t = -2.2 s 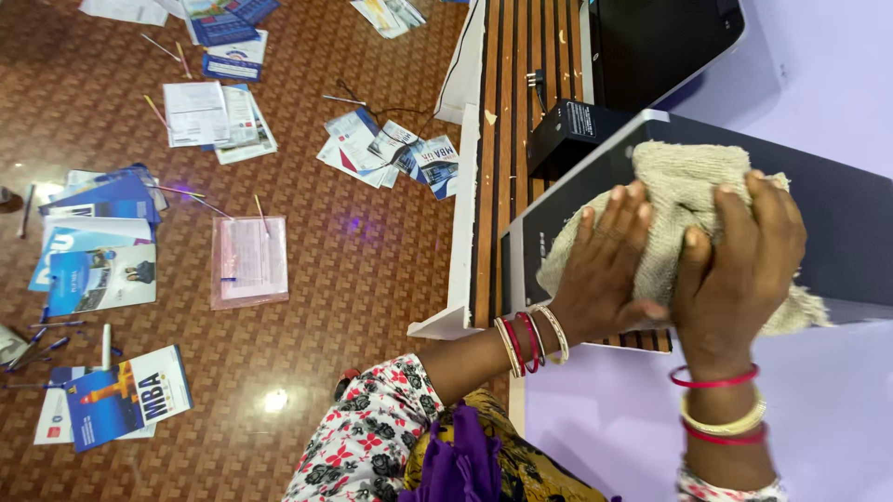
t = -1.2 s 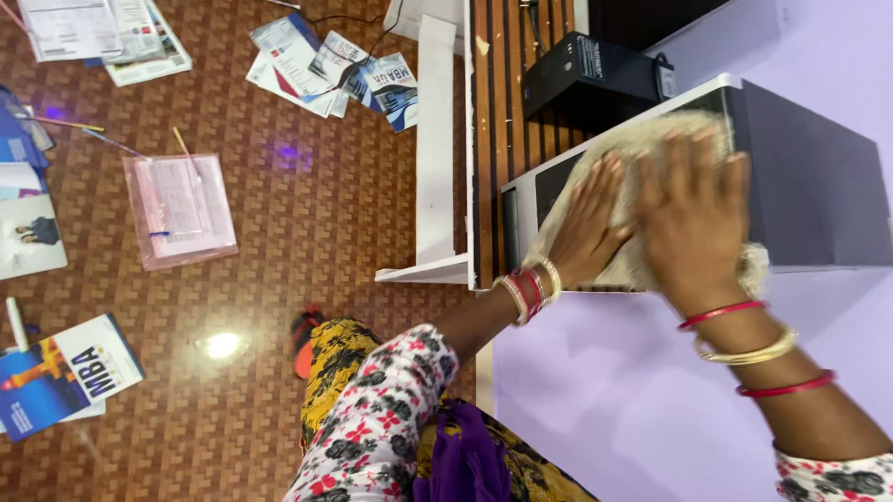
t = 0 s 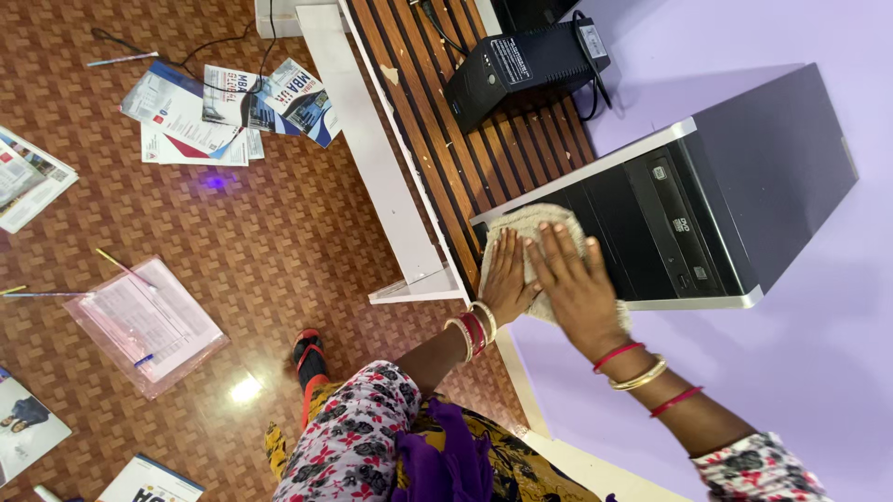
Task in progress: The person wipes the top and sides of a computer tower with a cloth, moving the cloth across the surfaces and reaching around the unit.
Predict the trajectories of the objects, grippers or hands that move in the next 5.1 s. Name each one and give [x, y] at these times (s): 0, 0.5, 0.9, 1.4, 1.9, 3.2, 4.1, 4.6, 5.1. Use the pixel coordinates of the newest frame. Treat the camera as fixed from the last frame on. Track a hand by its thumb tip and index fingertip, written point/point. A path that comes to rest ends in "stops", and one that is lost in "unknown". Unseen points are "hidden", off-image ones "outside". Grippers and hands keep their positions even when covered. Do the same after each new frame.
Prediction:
beige woven cloth: [541, 262] [597, 251] [629, 185] [588, 259] [635, 215] [649, 273] [670, 246] [690, 158] [708, 151]
left hand: [544, 282]/[520, 234] [592, 280]/[579, 220] [617, 212]/[593, 153] [585, 284]/[572, 228] [619, 237]/[604, 171] [633, 305]/[621, 235] [651, 290]/[654, 225] [687, 183]/[674, 104] [689, 166]/[688, 92]
right hand: [549, 281]/[530, 238] [614, 274]/[607, 227] [631, 203]/[633, 154] [593, 283]/[595, 238] [633, 228]/[644, 177] [658, 294]/[670, 251] [689, 274]/[724, 218] [718, 163]/[743, 77] [728, 135]/[740, 67]

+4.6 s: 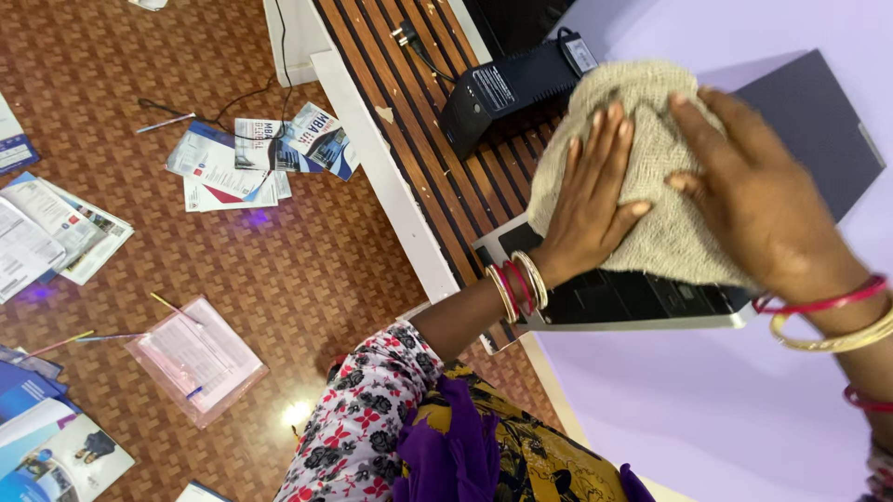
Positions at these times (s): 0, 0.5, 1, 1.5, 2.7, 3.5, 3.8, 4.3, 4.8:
beige woven cloth: [647, 179] [668, 168] [739, 259] [745, 249] [762, 181] [724, 209] [687, 223] [751, 176] [745, 176]
left hand: [653, 200]/[629, 120] [649, 185]/[642, 106] [740, 250]/[766, 197] [738, 252]/[773, 204] [742, 206]/[768, 163] [694, 241]/[713, 200] [654, 250]/[682, 219] [737, 187]/[753, 159] [722, 191]/[741, 161]
right hand: [673, 184]/[683, 97] [687, 149]/[691, 77] [757, 256]/[796, 229] [771, 252]/[807, 218] [778, 167]/[814, 142] [732, 188]/[758, 155] [696, 210]/[723, 175] [767, 154]/[786, 131] [752, 156]/[774, 137]

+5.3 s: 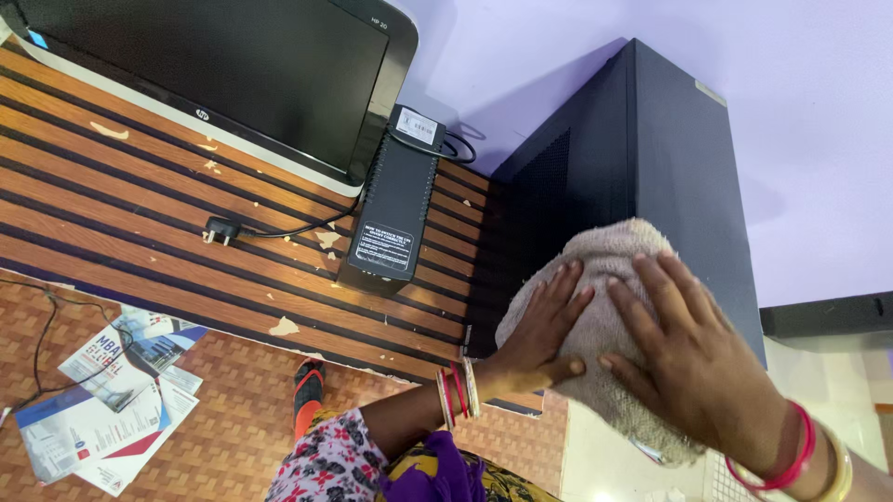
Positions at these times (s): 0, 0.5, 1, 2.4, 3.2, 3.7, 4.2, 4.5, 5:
beige woven cloth: [603, 328] [616, 209] [615, 155] [600, 186] [575, 270] [594, 203] [605, 159] [582, 198] [564, 347]
left hand: [586, 361]/[589, 280] [606, 237]/[600, 174] [609, 178]/[600, 127] [594, 212]/[585, 161] [574, 311]/[564, 243] [593, 246]/[579, 184] [599, 188]/[590, 136] [572, 234]/[562, 181] [547, 389]/[547, 298]
right hand: [602, 360]/[618, 279] [627, 200]/[625, 151] [621, 146]/[617, 112] [615, 178]/[606, 140] [565, 333]/[586, 251] [596, 225]/[596, 165] [609, 155]/[612, 116] [584, 210]/[583, 164] [576, 370]/[557, 316]

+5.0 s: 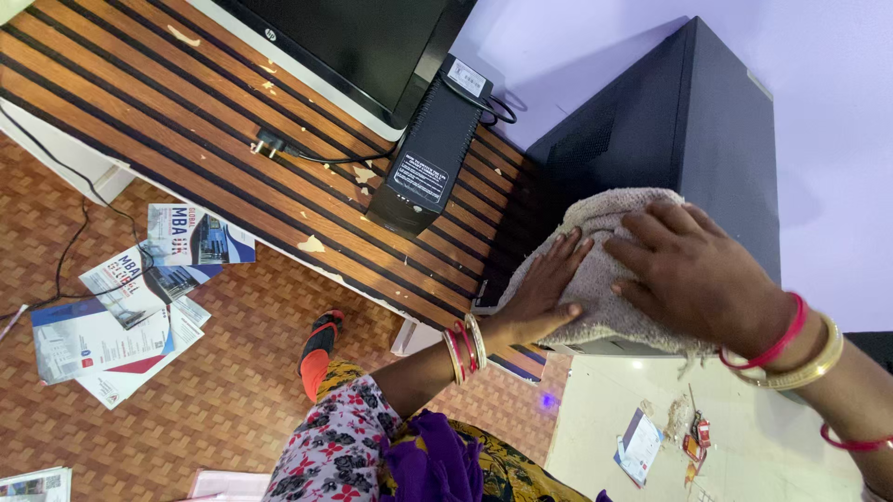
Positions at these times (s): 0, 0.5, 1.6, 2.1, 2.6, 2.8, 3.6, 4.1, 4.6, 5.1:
beige woven cloth: [603, 272] [666, 300] [695, 267] [722, 163] [725, 174] [714, 246] [742, 168] [730, 233] [740, 367] [770, 189]
left hand: [582, 310]/[588, 237] [652, 371]/[659, 274] [699, 307]/[723, 207] [736, 189]/[739, 115] [733, 200]/[726, 122] [708, 292]/[712, 197] [757, 199]/[751, 123] [737, 273]/[735, 183] [745, 432]/[712, 291] [804, 228]/[795, 148]
right hand: [615, 287]/[601, 238] [703, 323]/[700, 260] [728, 291]/[749, 226] [743, 170]/[745, 124] [739, 198]/[747, 149] [735, 275]/[747, 216] [772, 182]/[768, 138] [767, 249]/[764, 204] [761, 390]/[783, 331] [832, 207]/[826, 166]

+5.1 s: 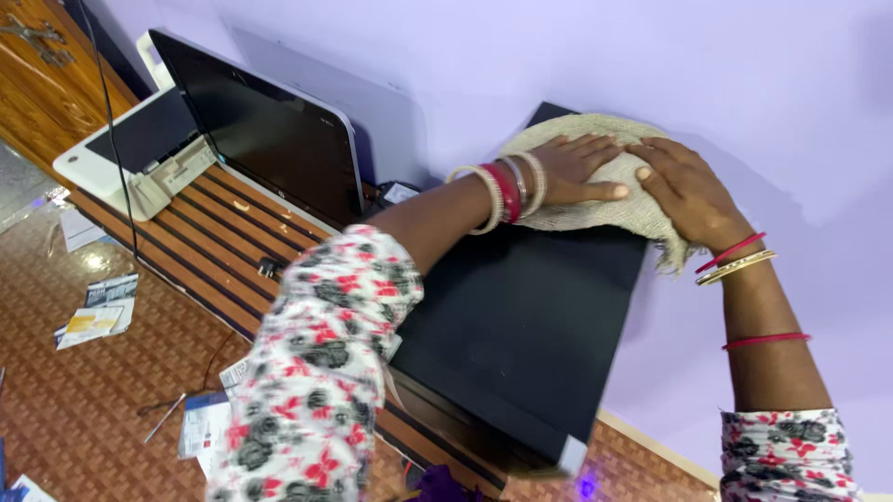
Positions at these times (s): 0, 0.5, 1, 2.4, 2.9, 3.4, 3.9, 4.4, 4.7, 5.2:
beige woven cloth: [593, 179] [591, 172] [549, 199] [508, 340] [509, 371] [497, 336] [494, 338] [511, 378] [484, 315] [522, 385]
left hand: [625, 196]/[620, 144] [592, 170]/[585, 133] [552, 217]/[546, 165] [534, 346]/[481, 319] [533, 378]/[481, 373] [512, 346]/[455, 310] [505, 335]/[459, 312] [521, 381]/[483, 358] [491, 312]/[444, 290] [533, 386]/[500, 361]
right hand: [637, 172]/[630, 146] [605, 157]/[596, 134] [578, 202]/[565, 169] [520, 359]/[490, 331] [516, 379]/[488, 353] [500, 338]/[470, 308] [501, 340]/[467, 313] [516, 391]/[485, 363] [487, 317]/[460, 288] [534, 402]/[503, 379]

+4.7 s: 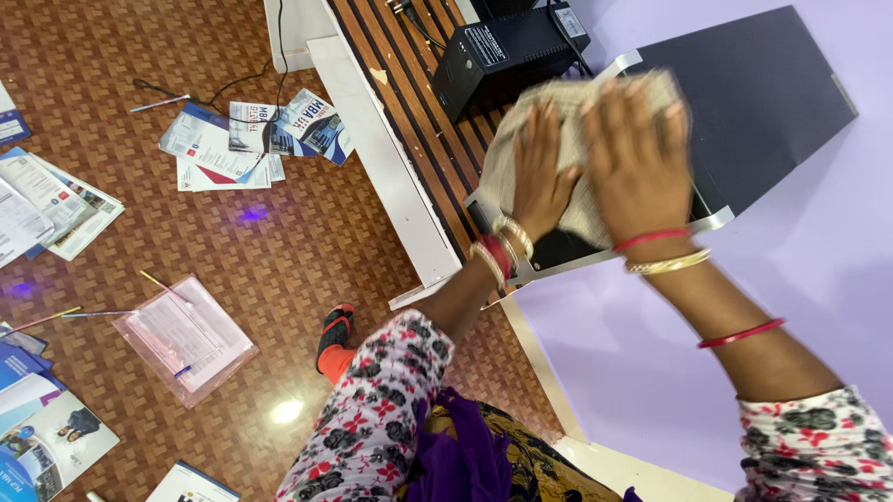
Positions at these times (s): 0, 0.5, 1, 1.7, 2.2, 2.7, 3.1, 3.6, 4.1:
beige woven cloth: [579, 156] [535, 248] [610, 196] [615, 134] [530, 241] [597, 157] [551, 235] [601, 214] [552, 263]
left hand: [580, 162]/[552, 109] [534, 258]/[520, 221] [608, 218]/[588, 159] [612, 147]/[593, 81] [526, 252]/[514, 218] [592, 178]/[572, 117] [548, 250]/[534, 212] [587, 238]/[578, 187] [540, 272]/[528, 232]
right hand: [588, 157]/[599, 106] [547, 264]/[538, 227] [632, 212]/[628, 175] [628, 142]/[646, 93] [536, 258]/[528, 220] [609, 157]/[622, 115] [564, 258]/[559, 220] [618, 246]/[616, 209] [554, 277]/[550, 249]

